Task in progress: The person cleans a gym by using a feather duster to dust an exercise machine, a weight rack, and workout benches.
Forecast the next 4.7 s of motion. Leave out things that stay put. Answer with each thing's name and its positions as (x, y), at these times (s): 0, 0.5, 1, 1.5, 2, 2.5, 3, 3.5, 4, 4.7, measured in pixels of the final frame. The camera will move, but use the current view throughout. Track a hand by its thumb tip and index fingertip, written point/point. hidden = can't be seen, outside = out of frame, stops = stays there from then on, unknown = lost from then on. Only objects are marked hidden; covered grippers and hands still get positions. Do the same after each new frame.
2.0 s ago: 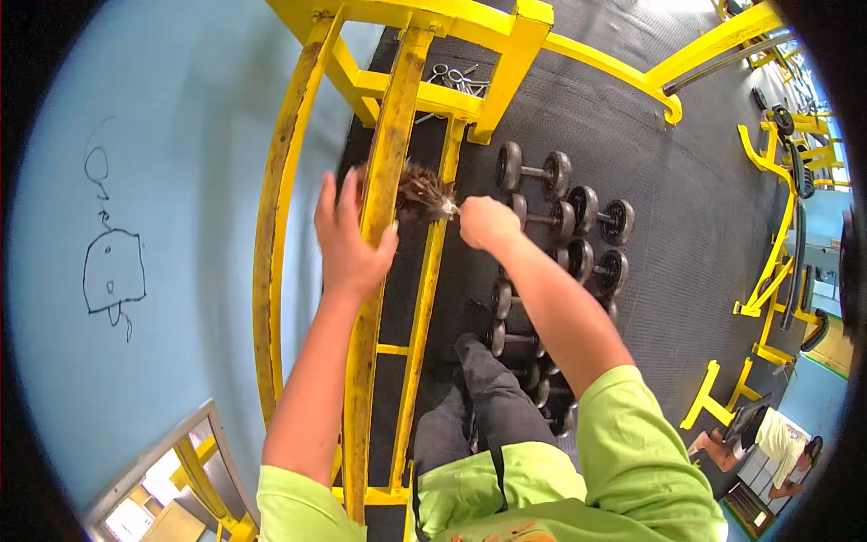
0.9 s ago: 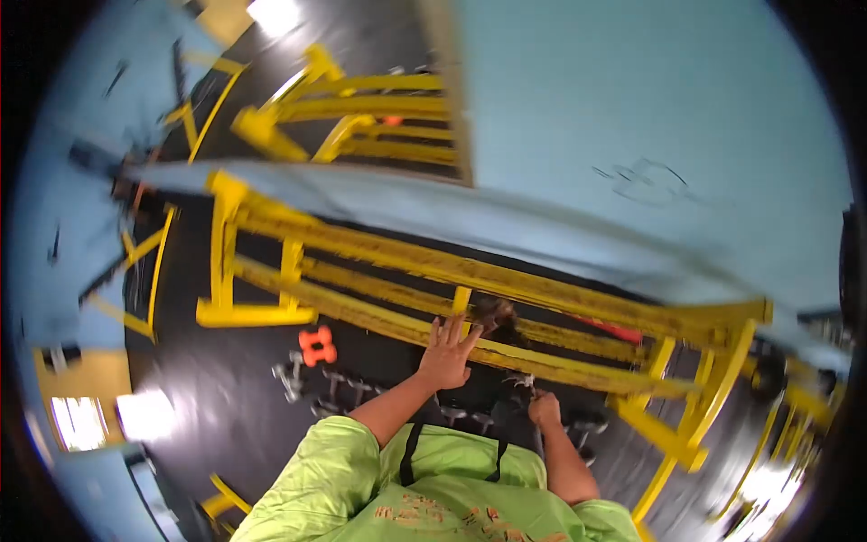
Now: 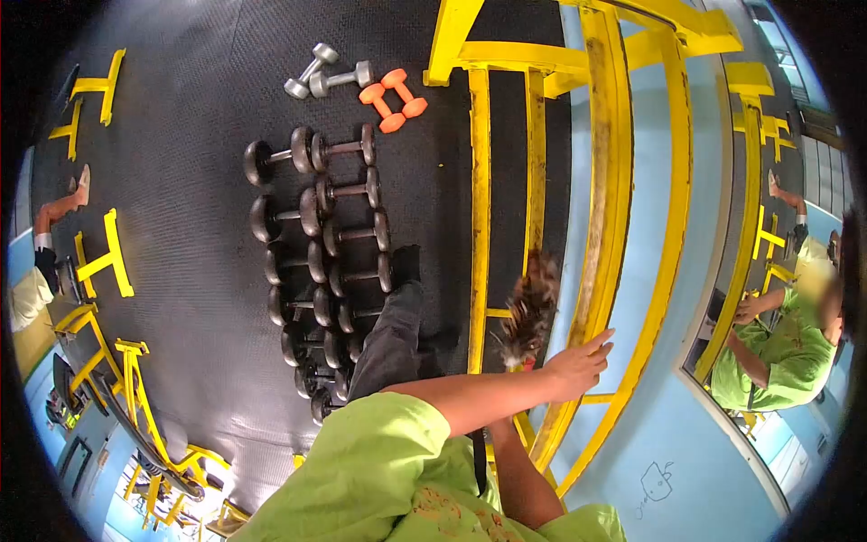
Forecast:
brown feather duster: (528, 322) (534, 163) (536, 117) (571, 126) (485, 147) (588, 201) (591, 265) (577, 297) (497, 423) (470, 470)
left hand: (576, 378)/(589, 364) (616, 295)/(633, 257) (637, 250)/(651, 217) (623, 262)/(650, 216) (630, 263)/(653, 213) (597, 238)/(611, 146) (592, 218)/(598, 135) (657, 224)/(680, 196) (628, 386)/(645, 378) (558, 479)/(573, 474)
right hand: (493, 378)/(496, 372) (514, 249)/(518, 253) (515, 188)/(516, 194) (535, 162)/(529, 163) (487, 251)/(494, 237) (547, 350)/(560, 327) (561, 377)/(557, 373) (519, 405)/(521, 396) (414, 475)/(415, 469) (400, 488)/(400, 483)

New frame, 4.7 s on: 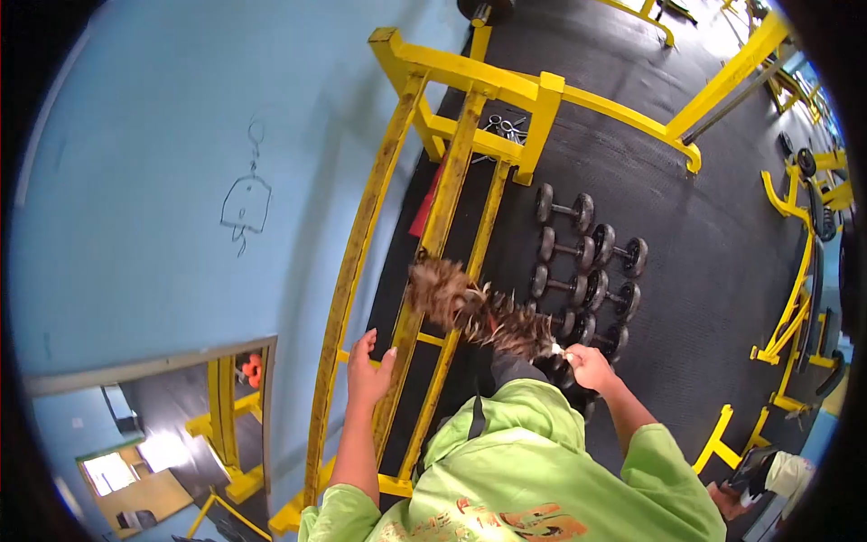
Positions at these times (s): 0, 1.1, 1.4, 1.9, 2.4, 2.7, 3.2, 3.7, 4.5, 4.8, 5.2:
brown feather duster: (493, 317) (507, 184) (528, 144) (559, 147) (512, 88) (469, 63) (441, 66) (396, 100) (366, 219) (354, 210) (339, 245)
left hand: (393, 353)/(374, 333) (435, 230)/(423, 214) (456, 193)/(441, 181) (490, 128)/(475, 120) (453, 144)/(434, 141) (450, 147)/(432, 148) (428, 172)/(412, 172) (391, 215)/(376, 213) (352, 295)/(333, 300) (360, 311)/(338, 323) (380, 308)/(366, 327)
right hand: (567, 356)/(563, 356) (575, 243)/(570, 243) (583, 199)/(580, 201) (624, 197)/(621, 199) (564, 140)/(561, 141) (545, 102)/(543, 102) (532, 55)/(534, 58) (477, 42)/(482, 42) (416, 122)/(414, 120) (390, 116)/(391, 114) (362, 159)/(363, 158)

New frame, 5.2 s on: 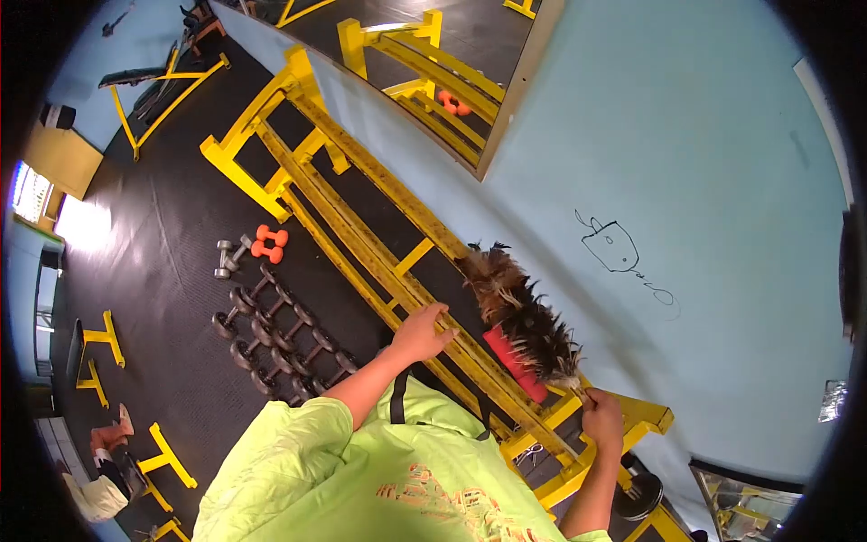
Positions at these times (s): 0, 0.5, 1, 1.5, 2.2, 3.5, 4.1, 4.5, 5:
brown feather duster: (530, 325) (513, 300) (446, 218) (392, 174) (375, 152) (298, 98) (305, 78) (301, 103) (573, 331)
left hand: (457, 333)/(447, 305) (428, 295)/(414, 269) (370, 257)/(360, 224) (406, 200)/(401, 215) (346, 218)/(342, 190) (343, 224)/(346, 199) (344, 225)/(348, 201) (348, 231)/(352, 205) (369, 243)/(381, 212)
right hand: (580, 392)/(581, 389) (574, 364)/(575, 361) (504, 277)/(507, 280) (454, 259)/(456, 243) (442, 208)/(446, 207) (351, 116)/(352, 112) (345, 109)/(347, 107) (345, 156)/(351, 162) (525, 438)/(530, 436)

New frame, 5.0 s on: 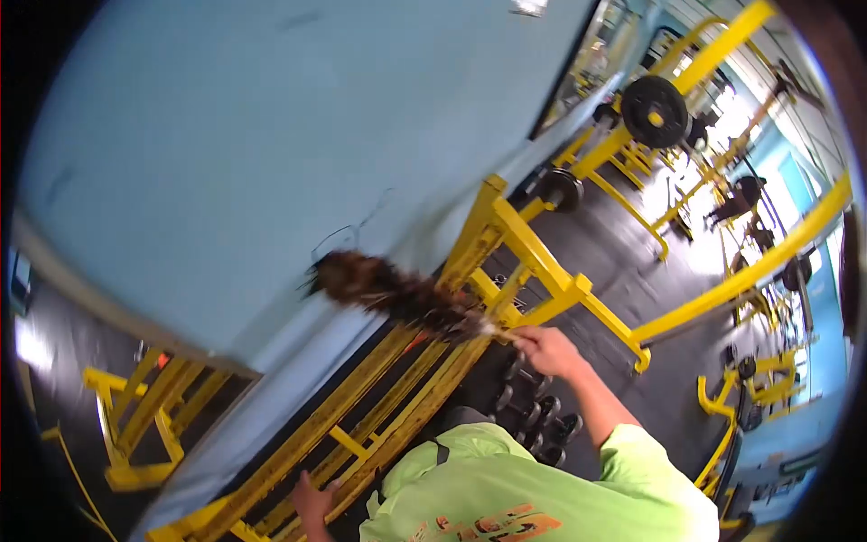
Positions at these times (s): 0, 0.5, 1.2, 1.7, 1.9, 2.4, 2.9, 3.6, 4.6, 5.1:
brown feather duster: (413, 304) (541, 263) (563, 332) (502, 333) (442, 351) (562, 270) (636, 285) (589, 239) (537, 275) (511, 312)
left hand: (340, 485)/(305, 473) (443, 387)/(412, 360) (478, 363)/(463, 331) (454, 397)/(430, 369) (446, 408)/(417, 385) (506, 360)/(478, 349) (521, 326)/(499, 306) (524, 317)/(498, 299) (536, 334)/(507, 340) (471, 382)/(436, 388)
right hand: (513, 345)/(510, 337) (567, 336)/(563, 334) (564, 402)/(561, 403) (551, 410)/(552, 411) (539, 386)/(544, 388) (615, 326)/(616, 332) (662, 345)/(661, 355) (664, 254)/(660, 249) (568, 231)/(566, 231) (529, 273)/(531, 268)

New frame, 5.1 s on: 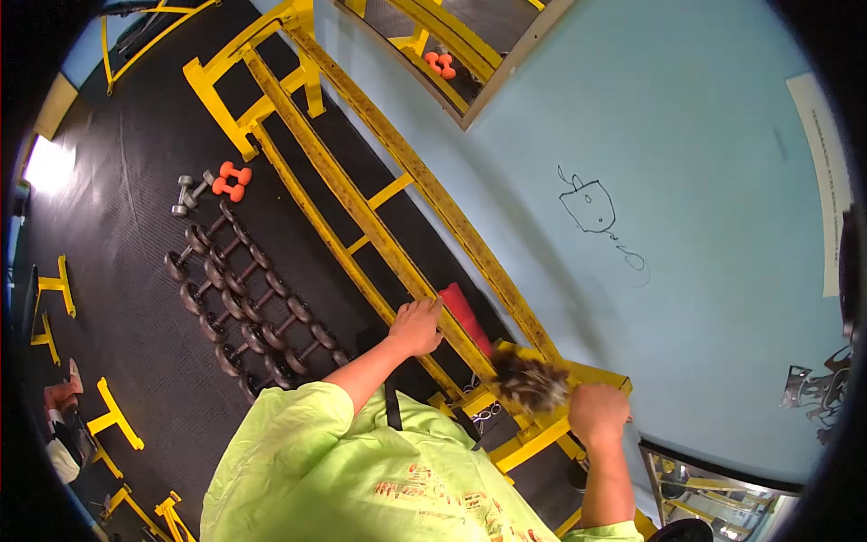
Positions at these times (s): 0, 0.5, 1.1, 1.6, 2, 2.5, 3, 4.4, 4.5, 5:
brown feather duster: (531, 382) (433, 262) (398, 217) (507, 314) (577, 394) (555, 402) (422, 219) (297, 97) (275, 65) (243, 52)
left hand: (439, 337)/(438, 298) (418, 329)/(403, 290) (396, 324)/(381, 286) (417, 326)/(403, 288) (478, 355)/(487, 318) (477, 363)/(486, 328) (395, 280)/(376, 230) (295, 147)/(291, 118) (294, 143)/(289, 115) (259, 121)/(264, 102)
right hand: (578, 400)/(579, 405) (517, 322)/(517, 322) (480, 252)/(482, 259) (549, 337)/(546, 337) (595, 437)/(592, 428) (593, 466)/(588, 459) (531, 290)/(521, 281) (334, 83)/(341, 91) (314, 72)/(320, 78) (263, 26)/(269, 29)

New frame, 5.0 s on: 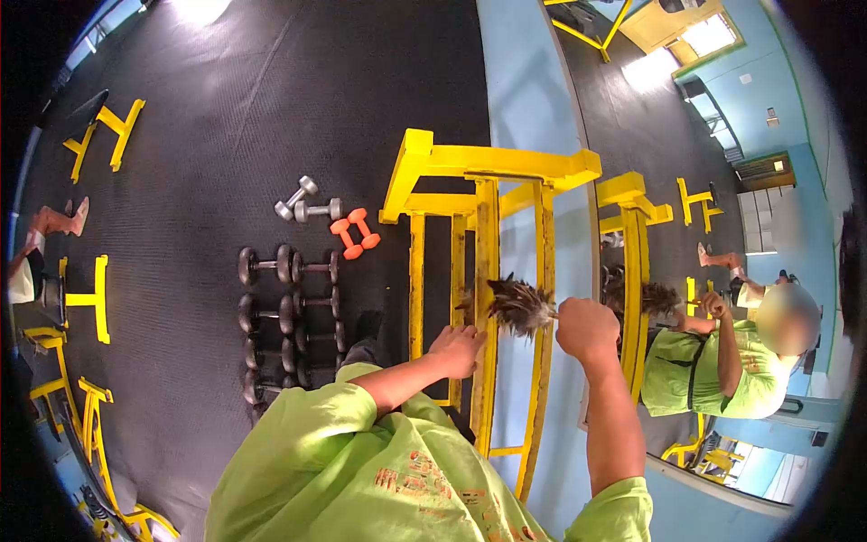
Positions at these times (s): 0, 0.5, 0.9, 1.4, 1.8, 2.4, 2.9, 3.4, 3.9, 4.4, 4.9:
brown feather duster: (522, 306) (519, 191) (548, 205) (554, 377) (547, 430) (536, 494) outside outside (297, 529) outside outside
left hand: (471, 366)/(484, 334) (473, 333)/(485, 304) (471, 330)/(484, 302) (490, 369)/(515, 338) (483, 407)/(513, 388) (478, 448)/(504, 432) (474, 470)/(496, 463) (429, 503)/(438, 510) (369, 519)/(366, 526) (325, 541)/outside (274, 533)/(262, 535)
right hand: (568, 321)/(567, 323) (570, 236)/(567, 233) (591, 260)/(590, 260) (579, 412)/(575, 413) (542, 501)/(543, 490) outside outside outside (292, 510)/(278, 501) (270, 534)/(246, 519) (239, 529)/(222, 514)

